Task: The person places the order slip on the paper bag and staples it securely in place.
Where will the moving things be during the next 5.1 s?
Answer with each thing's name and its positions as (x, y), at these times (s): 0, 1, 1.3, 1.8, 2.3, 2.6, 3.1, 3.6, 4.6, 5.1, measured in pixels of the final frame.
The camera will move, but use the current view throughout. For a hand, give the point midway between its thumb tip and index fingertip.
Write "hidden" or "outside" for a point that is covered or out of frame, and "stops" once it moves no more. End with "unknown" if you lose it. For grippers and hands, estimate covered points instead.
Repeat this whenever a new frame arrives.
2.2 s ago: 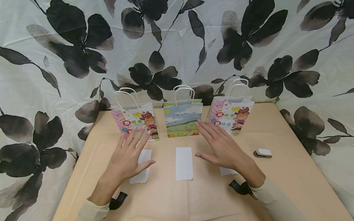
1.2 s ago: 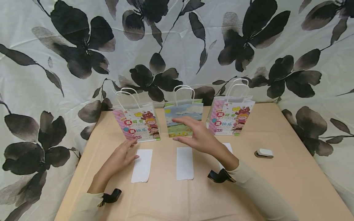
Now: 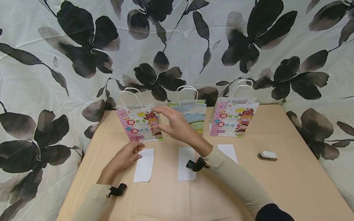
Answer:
white paper order slip: (144, 165) (139, 142) (139, 134) (137, 127) (137, 124) stops
left hand: (141, 152) (129, 132) (128, 123) (125, 118) (124, 115) (119, 110) (128, 113) stops
right hand: (151, 118) (142, 111) (141, 110) (140, 110) (139, 112) (139, 112) (140, 113) (139, 112) (152, 115) (182, 129)

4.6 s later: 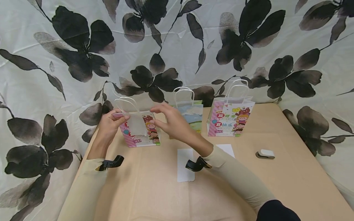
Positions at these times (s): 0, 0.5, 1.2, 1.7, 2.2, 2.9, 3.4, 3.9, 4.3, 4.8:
right hand: (149, 117) (179, 129) (221, 133) (241, 138) (252, 146) (258, 153) (262, 154) (263, 153) (264, 156) (262, 152)

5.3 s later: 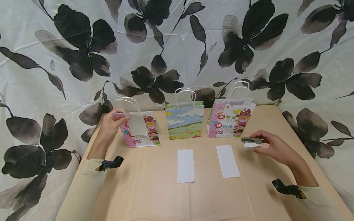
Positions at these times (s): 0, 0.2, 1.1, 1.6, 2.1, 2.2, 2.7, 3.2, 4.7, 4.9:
small white and gray stapler: (252, 142) (247, 139) (219, 127) (203, 124) (185, 115) (181, 112) (165, 107) (153, 102) (133, 105) (131, 106)
right hand: (250, 144) (245, 141) (221, 127) (203, 122) (186, 114) (181, 111) (164, 104) (151, 100) (131, 102) (129, 103)

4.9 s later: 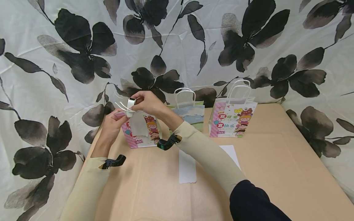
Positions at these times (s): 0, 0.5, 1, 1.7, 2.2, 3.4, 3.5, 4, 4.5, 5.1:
right hand: (129, 104) (128, 102) (128, 102) (129, 103) (130, 113) (132, 114) (132, 114) (131, 113) (129, 104) (133, 106)

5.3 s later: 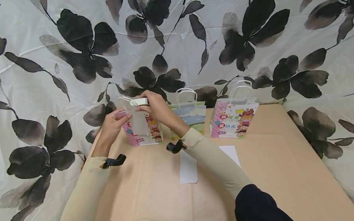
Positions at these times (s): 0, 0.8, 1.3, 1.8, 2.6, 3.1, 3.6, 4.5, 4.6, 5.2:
small white and gray stapler: (139, 103) (147, 100) (163, 108) (184, 118) (217, 130) (228, 137) (241, 142) (257, 151) stops
left hand: (129, 113) (127, 113) (125, 113) (119, 114) (109, 122) (117, 129) (128, 135) (157, 145) (159, 146) (167, 147)
right hand: (137, 104) (145, 101) (159, 109) (180, 120) (215, 131) (227, 136) (241, 141) (256, 150) (256, 150) (252, 146)

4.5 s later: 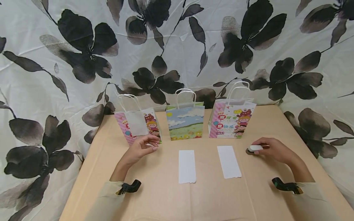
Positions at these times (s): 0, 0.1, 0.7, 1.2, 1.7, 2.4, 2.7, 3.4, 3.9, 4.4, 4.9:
white paper order slip: (187, 166) (187, 166) (187, 166) (187, 166) (187, 166) (187, 166) (187, 166) (186, 152) (185, 133) (186, 126) (185, 123)
left hand: (156, 145) (158, 146) (166, 147) (170, 149) (174, 150) (180, 153) (181, 153) (178, 144) (175, 125) (177, 118) (176, 115)
right hand: (253, 150) (254, 150) (250, 146) (233, 136) (219, 123) (203, 115) (201, 111) (194, 108) (190, 106) (188, 108) (188, 108)

